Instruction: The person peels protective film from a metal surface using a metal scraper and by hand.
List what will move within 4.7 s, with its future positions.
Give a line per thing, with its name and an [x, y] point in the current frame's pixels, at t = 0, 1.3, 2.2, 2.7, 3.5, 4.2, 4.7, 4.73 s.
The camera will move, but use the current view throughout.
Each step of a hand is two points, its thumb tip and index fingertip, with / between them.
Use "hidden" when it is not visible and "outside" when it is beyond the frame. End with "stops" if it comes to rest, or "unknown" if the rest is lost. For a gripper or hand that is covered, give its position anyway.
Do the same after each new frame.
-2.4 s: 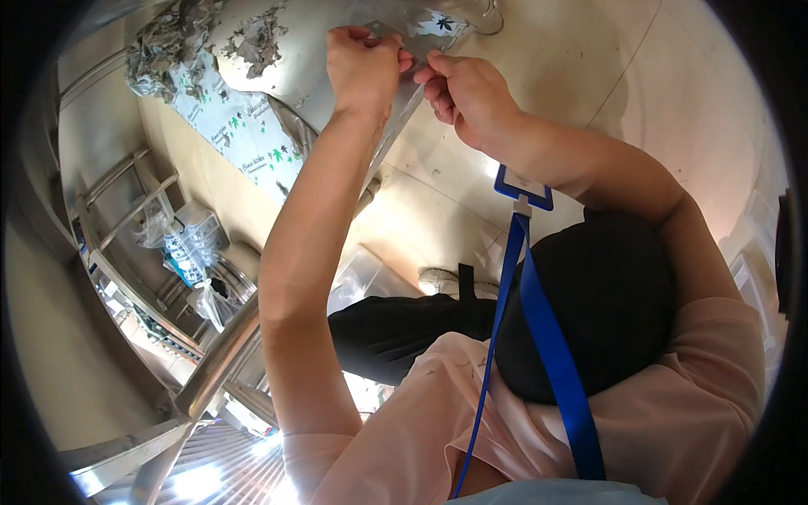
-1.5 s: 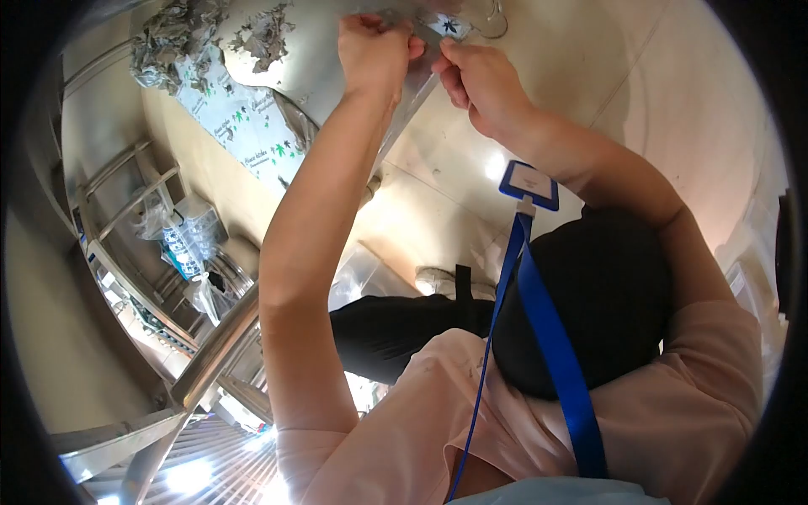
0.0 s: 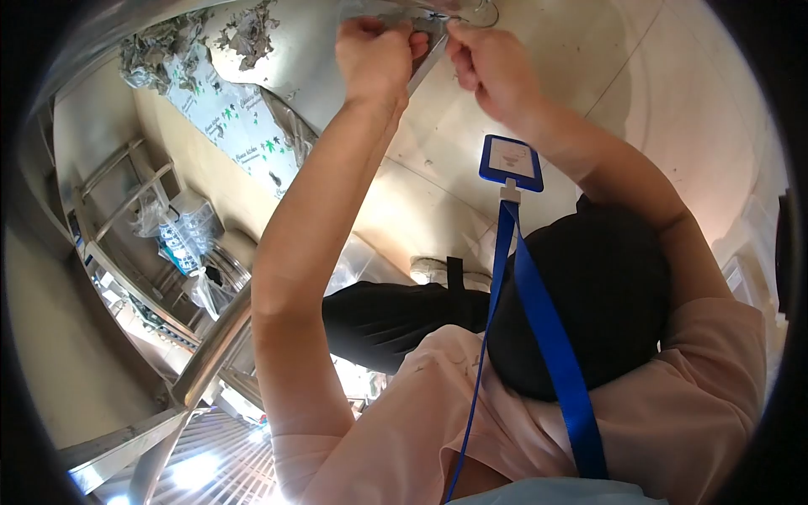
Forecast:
flat metal scraper blade: [429, 25] [435, 29] [434, 27] [431, 31] [409, 45] [395, 48] [394, 39] [394, 38]
left hand: [408, 22]/[384, 21] [419, 24]/[404, 18] [418, 20]/[418, 17] [421, 24]/[415, 21] [391, 66]/[398, 51] [384, 70]/[387, 56] [380, 63]/[382, 48] [379, 63]/[382, 48]
right hand: [449, 26]/[448, 55] [450, 27]/[439, 55] [447, 25]/[440, 51] [446, 32]/[439, 60] [421, 41]/[438, 64] [424, 65]/[418, 53] [422, 58]/[421, 51] [422, 57]/[421, 50]

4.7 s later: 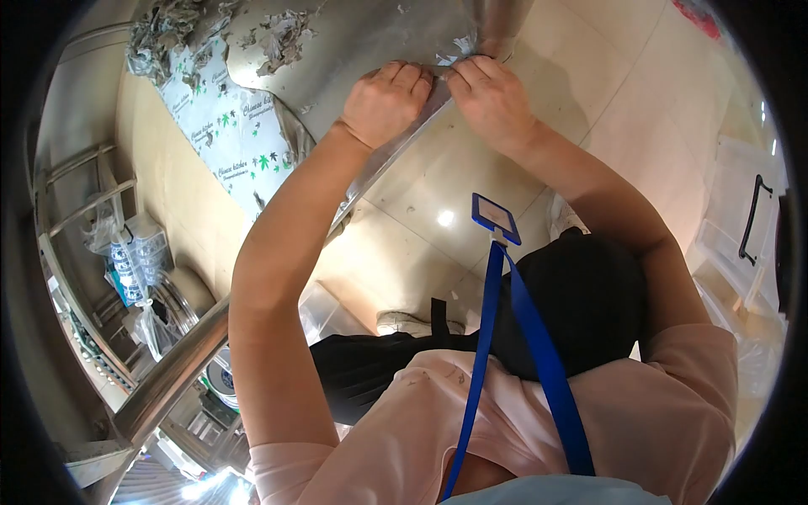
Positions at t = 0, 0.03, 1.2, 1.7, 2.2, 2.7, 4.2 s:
flat metal scraper blade: [437, 71] [437, 70] hidden hidden hidden [439, 84] [430, 121]
left hand: [417, 90]/[422, 77] [416, 89]/[422, 77] [414, 105]/[416, 91] [413, 106]/[414, 90] [412, 102]/[414, 88] [415, 100]/[414, 94] [400, 137]/[407, 126]
right hand: [457, 91]/[458, 85] [458, 91]/[459, 85] [452, 96]/[449, 90] [449, 93]/[446, 86] [449, 89]/[447, 84] [456, 88]/[451, 81] [440, 94]/[437, 105]

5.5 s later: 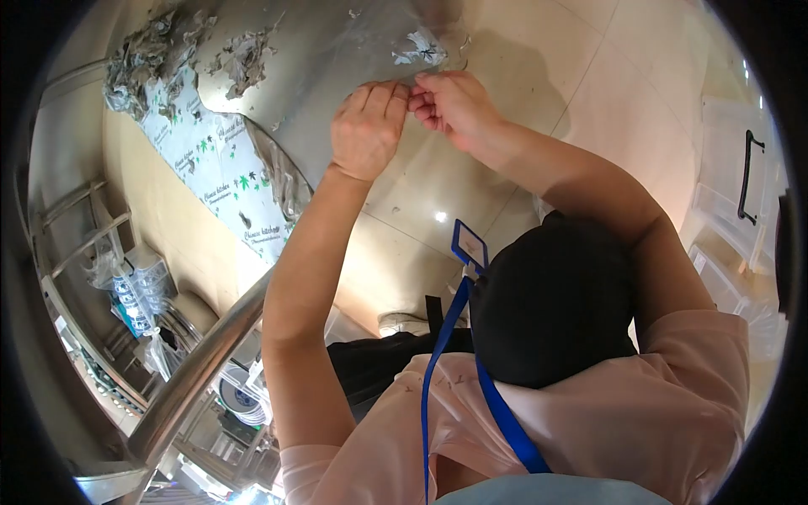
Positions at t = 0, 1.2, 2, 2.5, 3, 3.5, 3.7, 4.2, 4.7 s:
flat metal scraper blade: [412, 86] [414, 86] [415, 86] [467, 101] [462, 104] [433, 99] [428, 98] [415, 93] [426, 84]
left hand: [399, 106]/[402, 88] [401, 105]/[403, 95] [401, 104]/[405, 97] [422, 75]/[422, 66] [419, 70]/[422, 65] [406, 56]/[402, 57] [379, 53]/[374, 53] [381, 73]/[367, 63] [416, 102]/[417, 98]
right hand: [416, 74]/[412, 91] [418, 76]/[416, 92] [414, 73]/[416, 93] [484, 90]/[481, 110] [478, 91]/[477, 113] [445, 74]/[456, 100] [438, 71]/[454, 96] [431, 70]/[440, 93] [428, 70]/[437, 91]

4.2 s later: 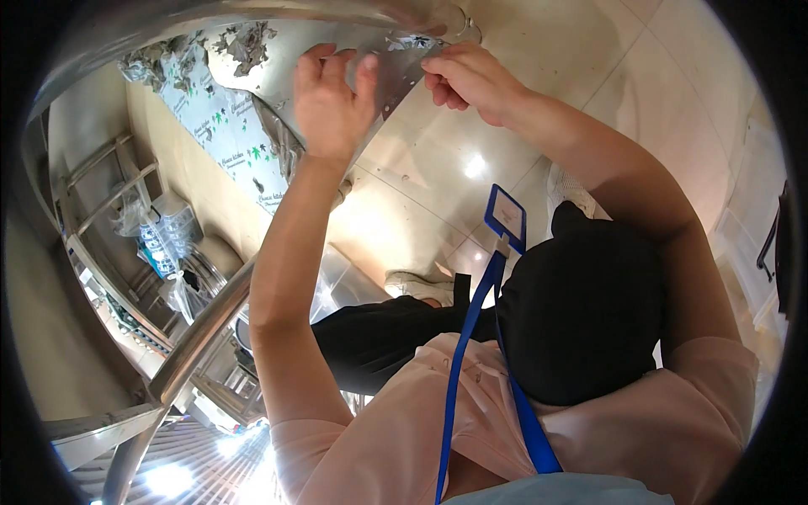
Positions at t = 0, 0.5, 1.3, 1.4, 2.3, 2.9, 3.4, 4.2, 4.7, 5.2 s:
flat metal scraper blade: [403, 86] [416, 76] [416, 76] [422, 77] [410, 70] [407, 69] [402, 72] [398, 67] [395, 55] [398, 71]
left hand: [368, 64]/[354, 55] [407, 93]/[407, 89] [409, 100]/[407, 100] [411, 101]/[412, 100] [396, 89]/[400, 83] [392, 90]/[391, 88] [380, 93]/[387, 81] [382, 95]/[382, 84] [380, 77]/[375, 78] [383, 95]/[383, 85]
right hand: [421, 61]/[431, 86] [418, 61]/[427, 84] [417, 64]/[424, 88] [422, 66]/[430, 90] [407, 57]/[411, 81] [408, 67]/[422, 79] [418, 71]/[422, 67] [411, 71]/[422, 69] [402, 61]/[421, 65] [407, 74]/[417, 70]

